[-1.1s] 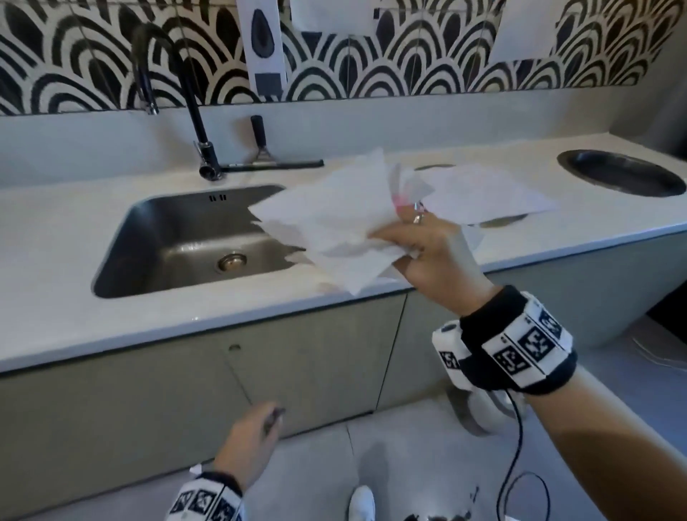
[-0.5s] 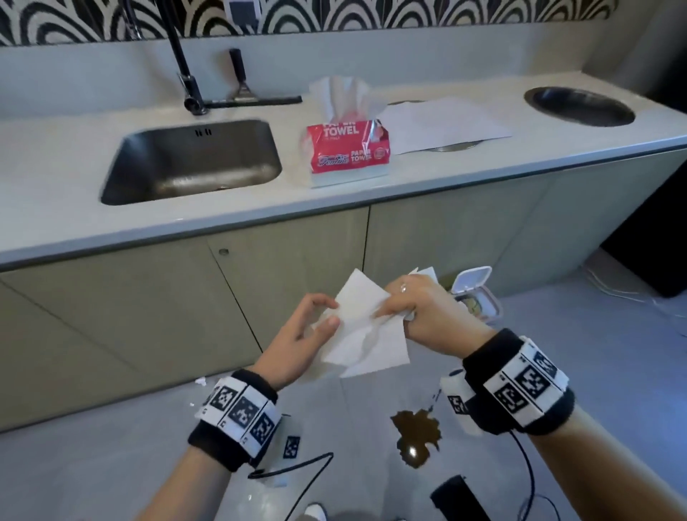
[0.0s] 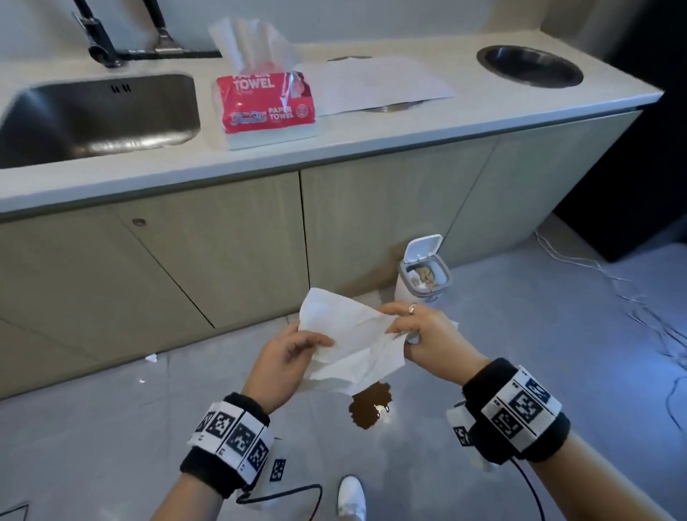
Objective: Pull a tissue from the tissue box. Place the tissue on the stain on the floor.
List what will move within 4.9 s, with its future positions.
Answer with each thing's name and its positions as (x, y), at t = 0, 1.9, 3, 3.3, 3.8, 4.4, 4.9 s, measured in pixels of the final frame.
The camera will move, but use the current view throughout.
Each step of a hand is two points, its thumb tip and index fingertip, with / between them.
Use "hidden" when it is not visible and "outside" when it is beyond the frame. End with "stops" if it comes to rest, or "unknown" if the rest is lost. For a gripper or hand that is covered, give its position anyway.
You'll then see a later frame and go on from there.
white paper towel sheet: (349, 342) hidden (377, 414) stops
white paper towel sheet: hidden hidden (399, 403) (400, 395) (386, 384) (388, 390) (393, 397)
white paper towel sheet: hidden hidden hidden (360, 373) (337, 378) (334, 384) (347, 379)

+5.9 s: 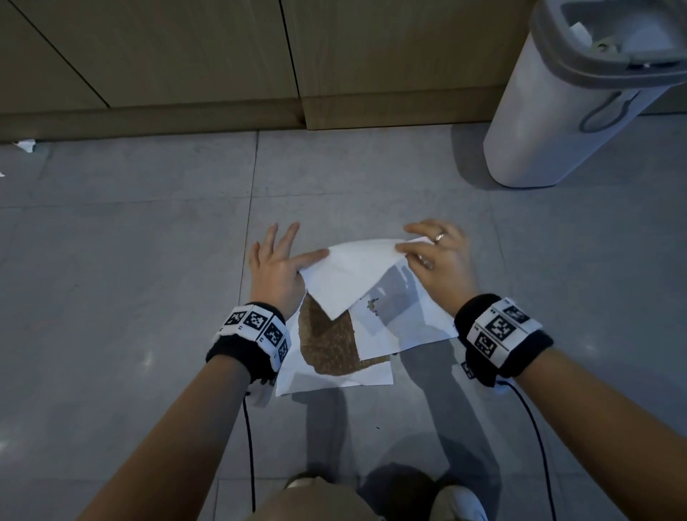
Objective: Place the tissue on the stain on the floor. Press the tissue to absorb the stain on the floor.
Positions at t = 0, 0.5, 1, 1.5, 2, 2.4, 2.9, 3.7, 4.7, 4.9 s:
white paper towel sheet: (349, 271) (352, 235) (366, 252) (357, 292) (356, 280) stops
left hand: (287, 270)/(323, 249) (304, 219)/(316, 201) (306, 281)/(322, 267) (306, 303)/(315, 277) (360, 329)/(362, 294) (363, 335)/(366, 302) (355, 331)/(345, 294) (361, 352)/(345, 309) (344, 371)/(337, 324) (346, 356)/(335, 323)
right hand: (409, 248)/(398, 249) (422, 228)/(411, 228) (411, 288)/(403, 285) (395, 322)/(389, 311) (366, 319)/(368, 280) (369, 325)/(369, 287) (366, 328)/(368, 288) (357, 335)/(364, 296) (350, 345)/(360, 305) (344, 351)/(357, 324)

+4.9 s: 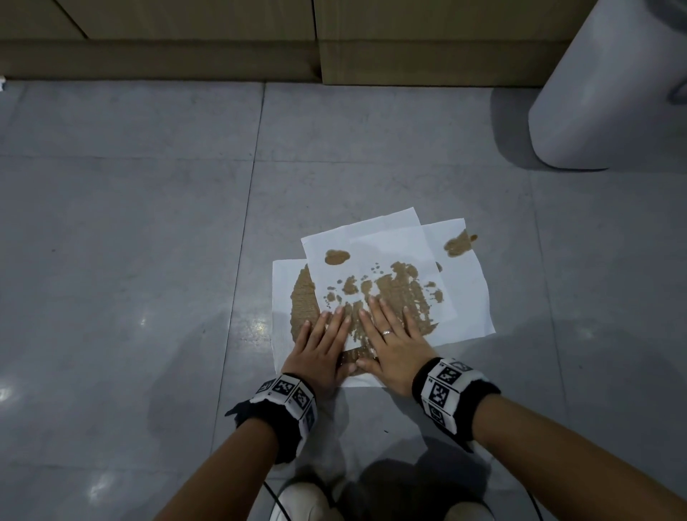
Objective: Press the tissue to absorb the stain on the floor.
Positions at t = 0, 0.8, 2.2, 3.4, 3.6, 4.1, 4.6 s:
left hand: (354, 351)/(344, 312) (353, 347)/(342, 306) (390, 323)/(375, 267) (379, 301)/(365, 262) (376, 296)/(365, 260) (348, 321)/(340, 304) (339, 309)/(303, 256)
right hand: (353, 347)/(367, 314) (404, 284)/(437, 253) (411, 280)/(438, 249) (373, 294)/(377, 256) (373, 295)/(376, 257) (354, 288)/(354, 250) (347, 313)/(349, 269)

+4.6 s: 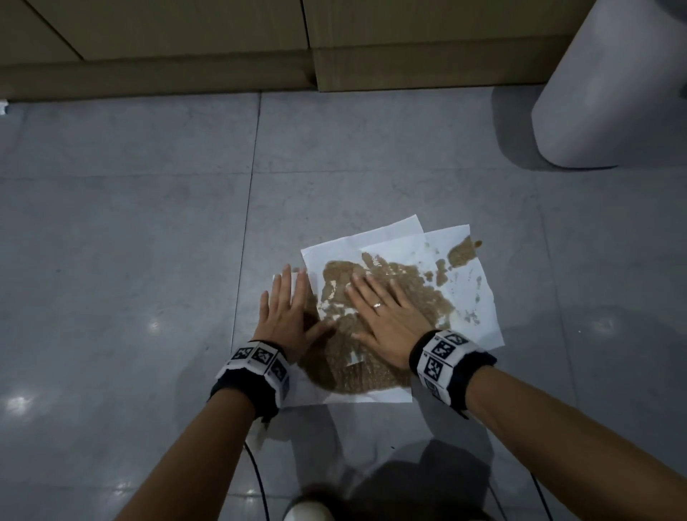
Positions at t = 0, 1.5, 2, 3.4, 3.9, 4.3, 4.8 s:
left hand: (341, 323)/(303, 269) (317, 392)/(257, 328) (314, 392)/(260, 326) (315, 396)/(260, 326) (313, 391)/(255, 328) (317, 396)/(263, 325) (319, 421)/(263, 327)
right hand: (349, 328)/(350, 281) (345, 374)/(356, 330) (409, 326)/(446, 295) (432, 322)/(473, 298) (381, 318)/(414, 270) (326, 411)/(321, 372) (312, 432)/(295, 381)

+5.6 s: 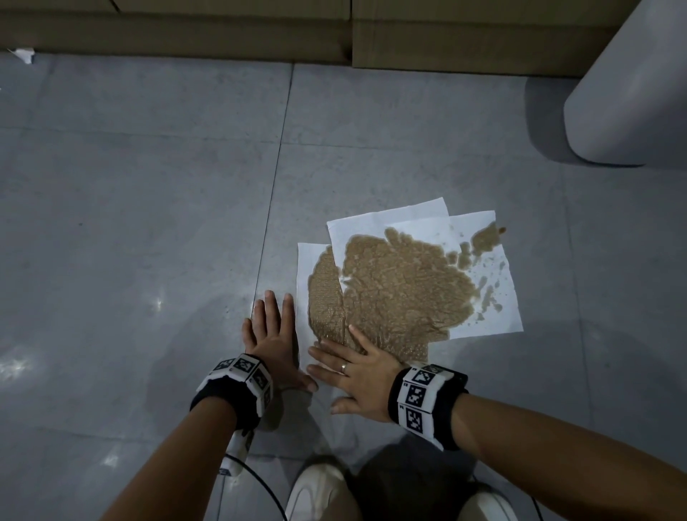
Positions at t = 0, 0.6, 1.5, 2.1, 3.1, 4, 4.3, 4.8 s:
right hand: (329, 402)/(316, 364) (323, 304)/(331, 254) (321, 291)/(331, 245) (357, 260)/(366, 224) (385, 249)/(397, 214) (398, 227)/(411, 199) (396, 238)/(410, 208) (397, 264)/(414, 232)

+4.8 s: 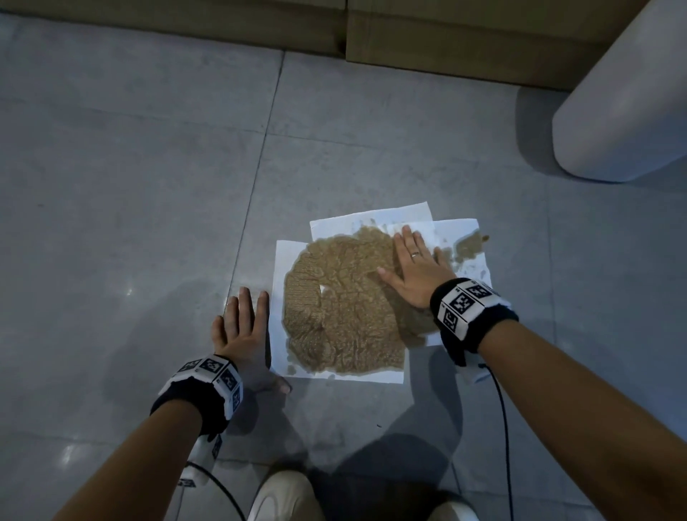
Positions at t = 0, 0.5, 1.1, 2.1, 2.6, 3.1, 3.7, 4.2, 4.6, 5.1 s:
white paper towel sheet: (317, 320) (317, 320) (317, 320) (317, 320) (317, 320) (317, 320) (317, 309) (345, 301) (379, 282) (347, 294)
right hand: (379, 267)/(397, 235) (390, 248)/(416, 219) (392, 241)/(418, 209) (419, 267)/(434, 235) (427, 308)/(448, 267) (359, 320)/(367, 275) (311, 359)/(304, 355) (380, 306)/(372, 307) (423, 266)/(418, 258) (354, 373)/(364, 377)

